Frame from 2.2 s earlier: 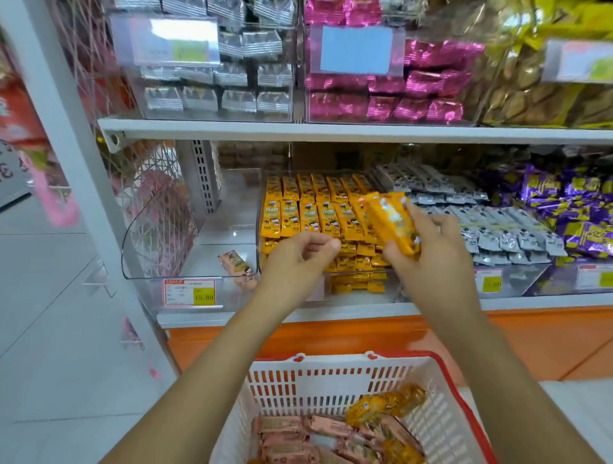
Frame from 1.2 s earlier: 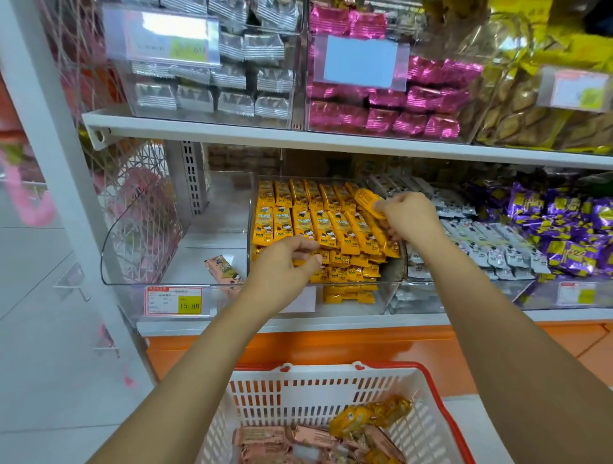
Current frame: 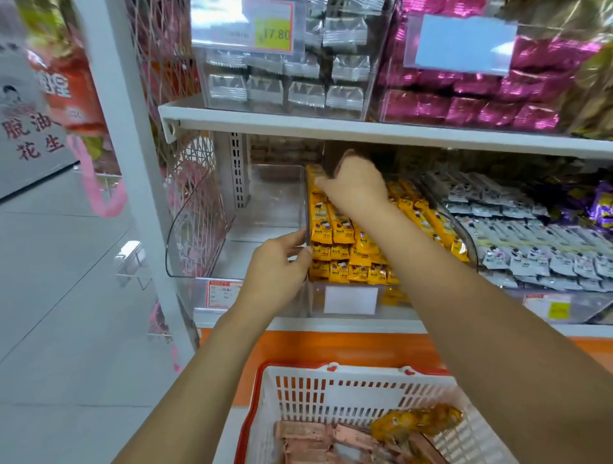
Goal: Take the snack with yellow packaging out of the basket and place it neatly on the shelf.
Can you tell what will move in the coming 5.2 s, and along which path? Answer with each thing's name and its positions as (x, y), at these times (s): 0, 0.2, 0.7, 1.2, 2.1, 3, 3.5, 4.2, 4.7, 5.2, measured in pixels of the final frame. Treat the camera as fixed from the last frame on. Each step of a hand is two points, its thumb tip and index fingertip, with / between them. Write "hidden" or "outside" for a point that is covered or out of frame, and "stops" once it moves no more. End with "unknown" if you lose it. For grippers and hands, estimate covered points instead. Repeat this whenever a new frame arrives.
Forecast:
yellow snack packets, bunch 2: hidden outside outside outside outside (394, 231) (351, 179) (337, 176) (348, 179) (348, 179)
left hand: (311, 245)/(323, 232) (302, 270)/(293, 299) outside/(246, 460) (254, 454)/(244, 435) (271, 436)/(252, 440) (322, 250)/(314, 219) (317, 254)/(324, 232) (322, 253)/(329, 226) (318, 309)/(308, 330) outside/(240, 453)
right hand: (317, 175)/(335, 172) (338, 231)/(357, 243) outside outside outside (399, 251)/(412, 212) (352, 180)/(368, 183) (349, 175)/(345, 177) (354, 269)/(372, 282) outside

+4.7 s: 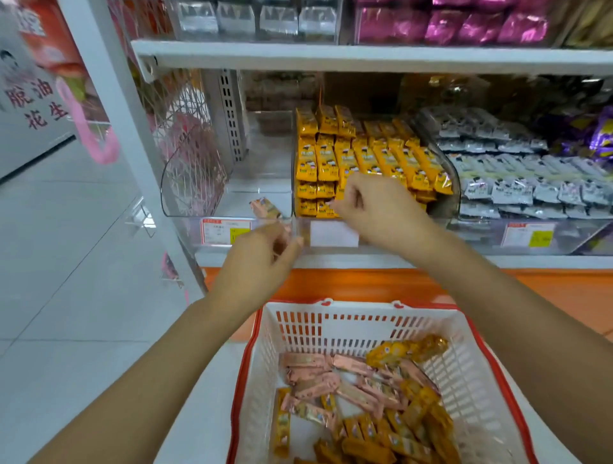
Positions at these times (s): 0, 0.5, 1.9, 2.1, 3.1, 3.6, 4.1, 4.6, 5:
yellow snack packets, bunch 3: (330, 453) outside (320, 365) (328, 332) (364, 292) (404, 155) (373, 114) (366, 118) (375, 123)
left hand: (299, 237)/(290, 256) (256, 415)/(243, 366) (312, 356)/(295, 382) (326, 326)/(319, 340) (348, 296)/(364, 286) (299, 188)/(293, 162) (305, 189)/(315, 167) (303, 192)/(310, 173) (308, 223)/(295, 255)
right hand: (332, 200)/(349, 211) outside/(343, 459) (316, 388)/(331, 349) (312, 353)/(333, 305) (363, 308)/(373, 270) (398, 176)/(421, 137) (370, 115)/(387, 136) (367, 108)/(371, 114) (372, 198)/(397, 215)

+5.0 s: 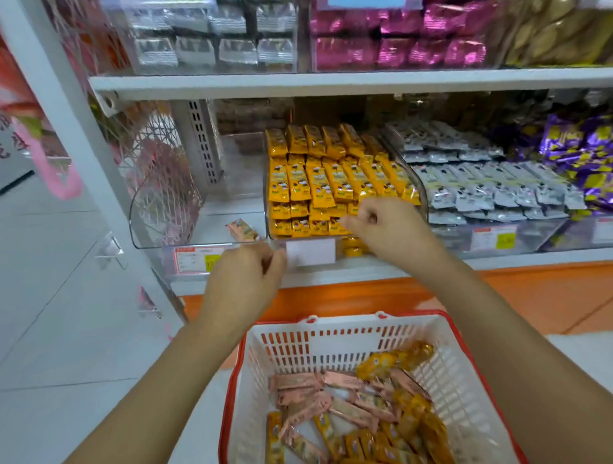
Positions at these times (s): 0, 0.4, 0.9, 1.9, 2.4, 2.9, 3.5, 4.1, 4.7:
yellow snack packets, bunch 4: (380, 363) (379, 366) (375, 363) (347, 320) (346, 315) (349, 317) (343, 295) (394, 299) (352, 275)
left hand: (281, 246)/(270, 279) (263, 397)/(255, 370) (242, 374)/(234, 380) (319, 326)/(320, 349) (316, 309)/(323, 303) (340, 312)/(343, 302) (316, 275)/(317, 265) (356, 348)/(365, 342) (371, 293)/(370, 281)
right hand: (342, 215)/(367, 231) (384, 361)/(387, 349) (373, 358)/(407, 348) (357, 328)/(358, 310) (362, 333)/(365, 304) (386, 301)/(369, 332) (376, 312)/(363, 307) (440, 287)/(413, 277) (376, 293)/(380, 268)

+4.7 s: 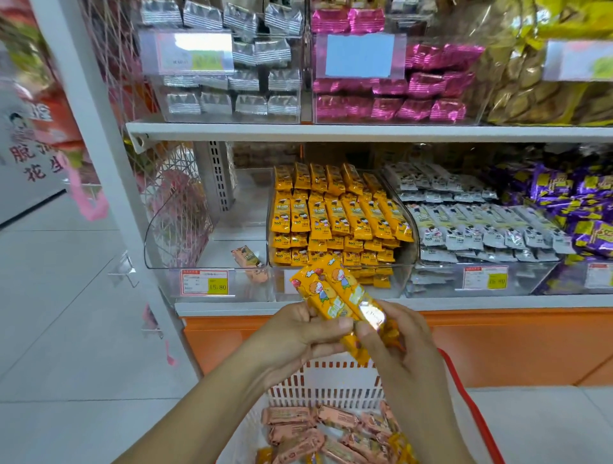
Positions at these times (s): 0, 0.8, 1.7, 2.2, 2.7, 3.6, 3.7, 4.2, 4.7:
yellow snack packets, bunch 4: (341, 305) (382, 175) (375, 178) stops
yellow snack packets, bunch 5: outside outside outside outside outside outside outside outside (311, 368)
left hand: (357, 324)/(358, 312) (283, 245)/(289, 222) (287, 256)/(280, 226) (296, 378)/(277, 402) (255, 448)/(240, 449) outside outside (271, 460)/outside (292, 365)/(297, 369)
right hand: (360, 323)/(366, 301) (376, 175)/(400, 181) (382, 181)/(385, 183) (355, 357)/(384, 369) (409, 450)/(388, 421) outside outside outside/(364, 454) (303, 416)/(310, 356)

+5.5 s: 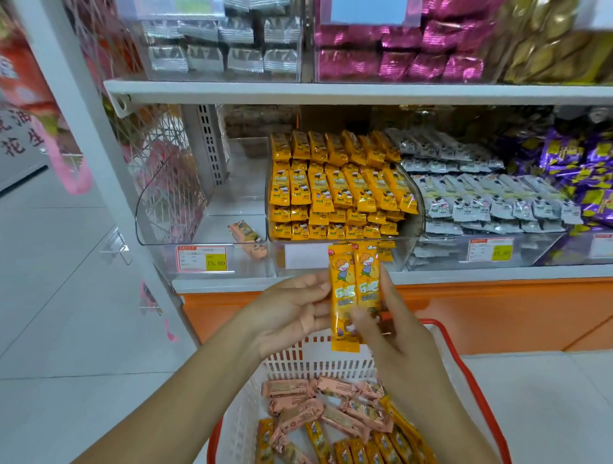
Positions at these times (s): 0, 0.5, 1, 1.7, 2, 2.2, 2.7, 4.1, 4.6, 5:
yellow snack packets, bunch 5: (354, 292) (322, 172) (279, 169) (289, 173) stops
yellow snack packets, bunch 6: outside outside outside outside outside outside outside outside (329, 413) (342, 371)
left hand: (335, 288)/(354, 279) (269, 197)/(269, 171) (258, 213)/(275, 193) (285, 248)/(274, 273) (247, 398)/(244, 408) (247, 443)/(246, 444) (239, 417)/(238, 430) (274, 444)/(261, 454) (316, 392)/(321, 413) unknown
right hand: (347, 316)/(379, 256) (310, 201)/(330, 196) (267, 179)/(290, 156) (312, 245)/(338, 265) (356, 418)/(371, 426) outside/(362, 462) outside outside (344, 429)/(327, 397) (369, 372)/(357, 334)

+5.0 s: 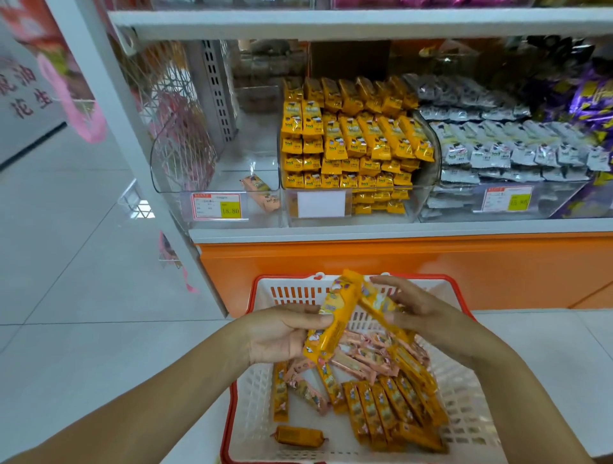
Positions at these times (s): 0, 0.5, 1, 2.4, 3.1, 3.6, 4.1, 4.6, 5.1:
yellow snack packets, bunch 6: (352, 311) (360, 251) (368, 267) (344, 115) (350, 127) (350, 127) (350, 127) hidden hidden
yellow snack packets, bunch 7: (356, 409) (356, 409) (356, 409) (356, 409) (356, 409) (356, 409) (350, 414) (313, 410) (299, 417)
right hand: (378, 311)/(368, 278) (384, 250)/(384, 231) (395, 263)/(389, 236) (341, 114)/(352, 93) (349, 163)/(359, 179) (335, 377)/(335, 365) (334, 384)/(340, 360) (320, 416)/(328, 404) (300, 428)/(306, 426)

